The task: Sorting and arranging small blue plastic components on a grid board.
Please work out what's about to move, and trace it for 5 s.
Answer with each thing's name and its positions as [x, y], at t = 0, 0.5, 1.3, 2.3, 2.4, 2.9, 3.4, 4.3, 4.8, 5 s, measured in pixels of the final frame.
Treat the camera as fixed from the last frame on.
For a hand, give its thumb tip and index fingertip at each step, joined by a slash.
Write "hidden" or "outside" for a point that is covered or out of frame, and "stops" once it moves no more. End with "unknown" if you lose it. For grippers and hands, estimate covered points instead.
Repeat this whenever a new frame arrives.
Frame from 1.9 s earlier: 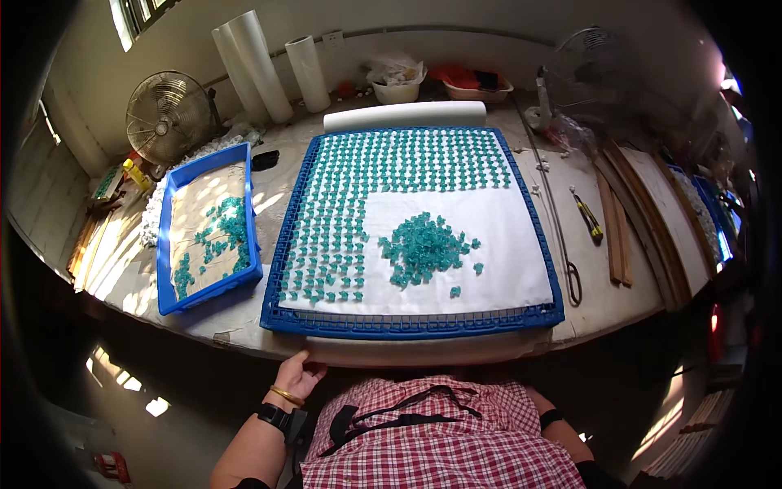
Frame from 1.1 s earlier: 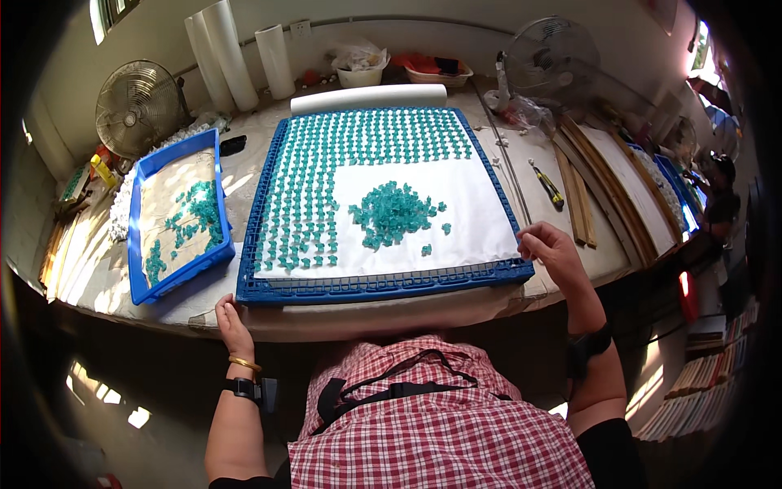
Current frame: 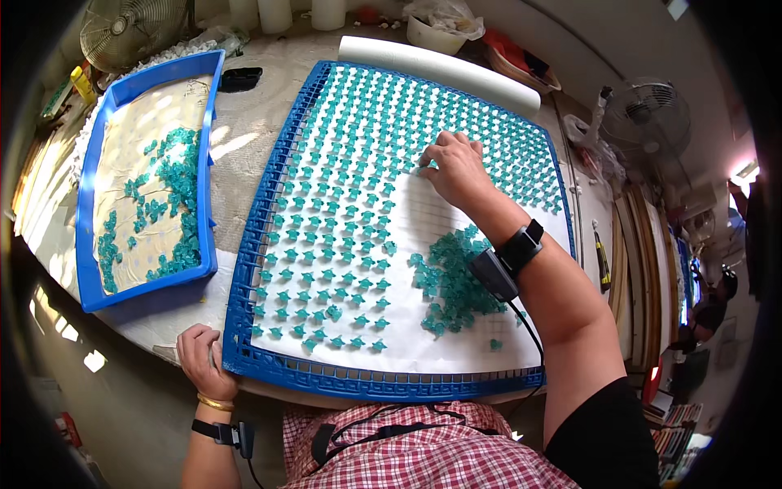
small teal plastic piece: hidden hidden [468, 227] [449, 217] [450, 218] [445, 223] [442, 225] [405, 173] stops
right hand: [424, 173]/[424, 165] [423, 169]/[425, 167] [474, 234]/[467, 223] [460, 219]/[454, 213] [459, 223]/[454, 216] [449, 224]/[446, 216] [448, 228]/[450, 221] [409, 179]/[410, 173] [424, 202]/[420, 193] [421, 259]/[419, 251]

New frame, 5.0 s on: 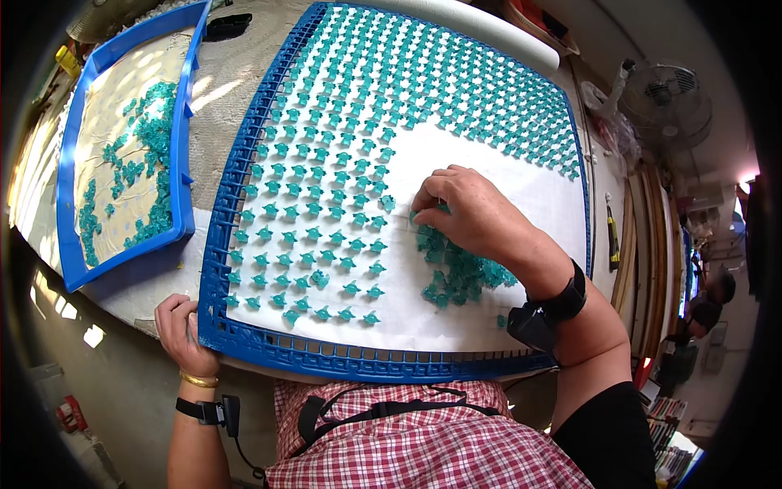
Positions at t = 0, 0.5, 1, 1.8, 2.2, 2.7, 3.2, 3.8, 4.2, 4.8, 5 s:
small teal plastic piece: [414, 216] [412, 220] [419, 201] [396, 202] [408, 199] [422, 194] stops
small teal plastic piece: [386, 203] [386, 203] [386, 203] [382, 206] [380, 207] [382, 220] hidden hidden hidden hidden hidden
left hand: [193, 313]/[193, 306] [193, 315]/[192, 308] [194, 315]/[193, 307] [192, 315]/[194, 307] [192, 315]/[193, 308] [194, 314]/[194, 306] [195, 309]/[195, 302] [195, 307]/[196, 301] [198, 303]/[198, 297] [199, 297]/[199, 293] [201, 297]/[201, 292]
right hand: [423, 219]/[421, 209] [418, 223]/[419, 212] [423, 210]/[427, 203] [400, 209]/[401, 204] [383, 210]/[384, 204] [430, 203]/[429, 198] [329, 276]/[322, 266] [342, 282]/[341, 273] [333, 289]/[331, 283] [314, 308]/[312, 306] [308, 302]/[304, 296]

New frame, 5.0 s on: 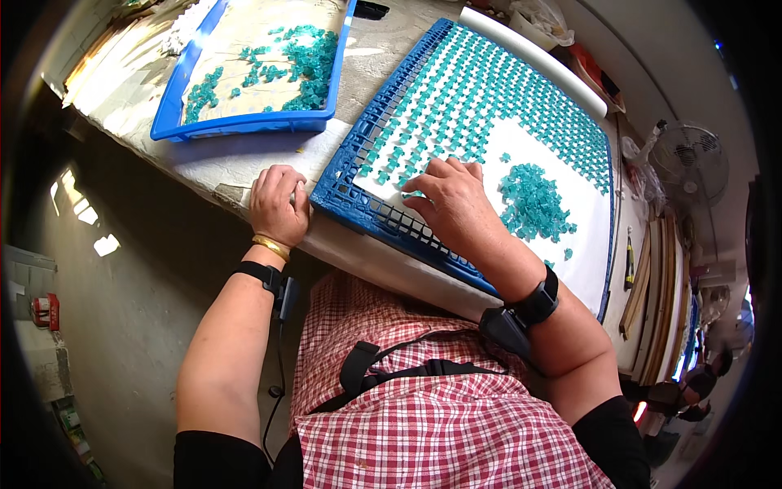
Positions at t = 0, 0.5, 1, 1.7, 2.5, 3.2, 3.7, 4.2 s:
small teal plastic piece: [406, 196] [412, 209] [419, 222] [456, 247] [461, 259] [536, 190] [503, 124] [499, 124]
left hand: [301, 186]/[300, 182] [298, 183]/[299, 182] [301, 186]/[300, 184] [284, 179]/[285, 179] [368, 187]/[378, 174] [476, 275]/[491, 264] [497, 303]/[508, 285] [497, 301]/[507, 286]
right hand: [413, 201]/[411, 196] [414, 215]/[414, 204] [427, 224]/[424, 217] [456, 256]/[459, 246] [460, 273]/[463, 260] [530, 198]/[532, 192] [502, 129]/[501, 125] [502, 128]/[501, 125]

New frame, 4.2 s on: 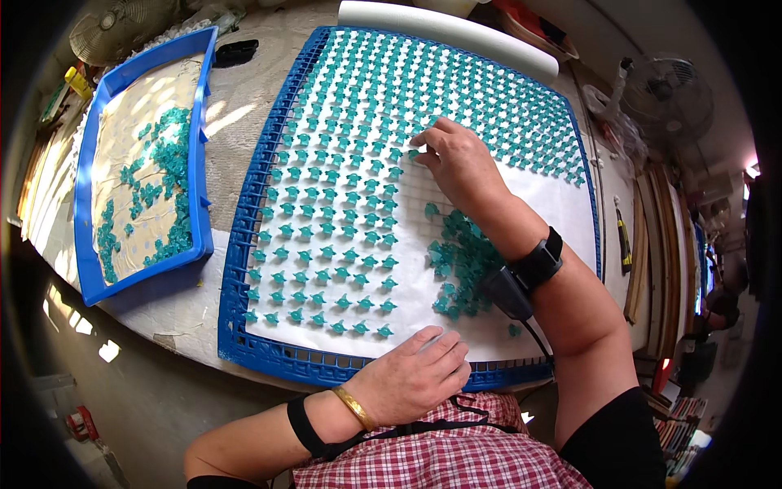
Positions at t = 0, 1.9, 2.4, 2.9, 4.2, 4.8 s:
small teal plastic piece: [431, 210] [449, 160] [424, 140] [425, 146] hidden hidden
small teal plastic piece: hidden hidden hidden hidden [454, 188] [440, 158]
right hand: [420, 153]/[420, 147] [447, 163]/[453, 158] [427, 147]/[427, 143] [447, 181]/[442, 175] [457, 192]/[447, 181] [440, 163]/[439, 158]

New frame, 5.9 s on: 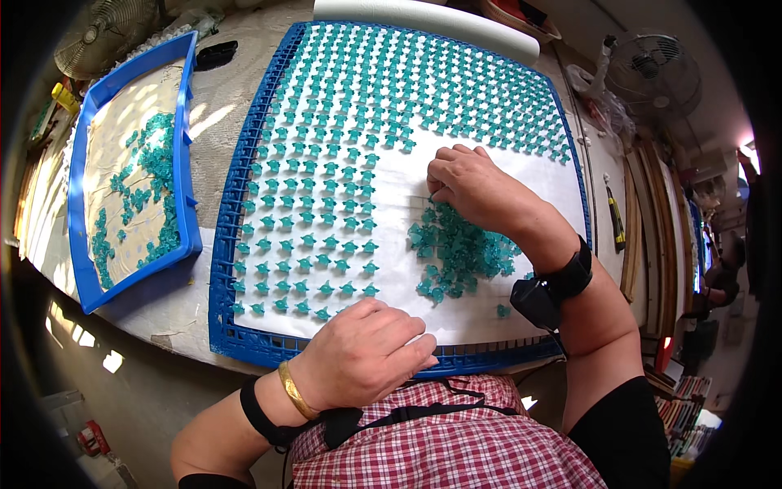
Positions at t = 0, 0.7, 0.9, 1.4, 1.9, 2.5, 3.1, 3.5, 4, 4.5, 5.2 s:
small teal plastic piece: [434, 199] [436, 202] [425, 225] [420, 243] [413, 264] [397, 153] hidden hidden hidden hidden hidden
small teal plastic piece: hidden hidden hidden hidden hidden hidden hidden [427, 214] [419, 213] [414, 206] [410, 156]
left hand: [429, 361]/[432, 341] [435, 258]/[434, 246] [417, 235]/[414, 221] [414, 254]/[416, 238] [394, 254]/[419, 259] [403, 269]/[419, 266] [445, 327]/[446, 309] [461, 303]/[467, 272] [455, 295]/[451, 256] [454, 298]/[451, 257] [452, 301]/[454, 268]
right hand: [440, 192]/[441, 191] [444, 198]/[435, 186] [433, 223]/[419, 206] [424, 252]/[414, 231] [423, 272]/[414, 256] [402, 155]/[405, 150] [424, 175]/[421, 169] [435, 219]/[428, 206] [426, 213]/[425, 207] [425, 217]/[417, 208] [414, 161]/[414, 153]

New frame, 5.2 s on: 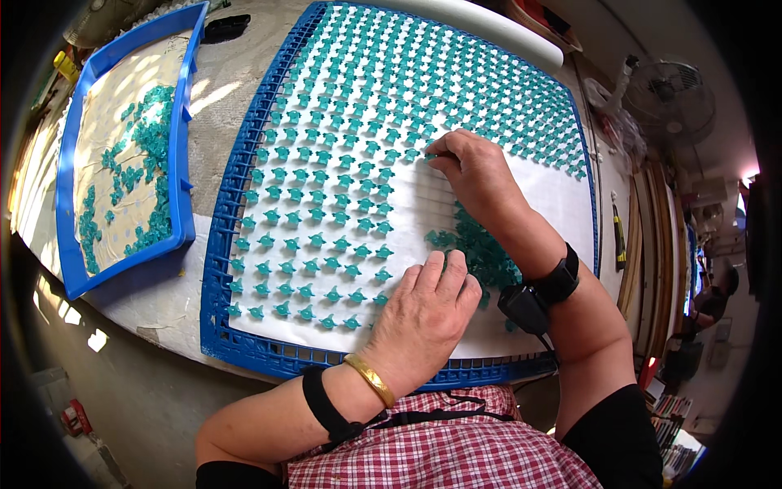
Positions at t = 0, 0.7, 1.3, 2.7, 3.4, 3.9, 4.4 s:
small teal plastic piece: hidden [459, 202] [441, 209] [457, 160] [442, 134] hidden hidden
left hand: [461, 312]/[468, 279] [450, 311]/[455, 304] [448, 311]/[457, 298] [443, 312]/[450, 305] [446, 313]/[452, 305] [440, 310]/[454, 294] [461, 278]/[466, 259]
right hand: [433, 161]/[434, 153] [471, 202]/[461, 190] [448, 215]/[444, 203] [456, 168]/[457, 158] [447, 136]/[445, 128] [481, 196]/[469, 185] [477, 196]/[475, 191]

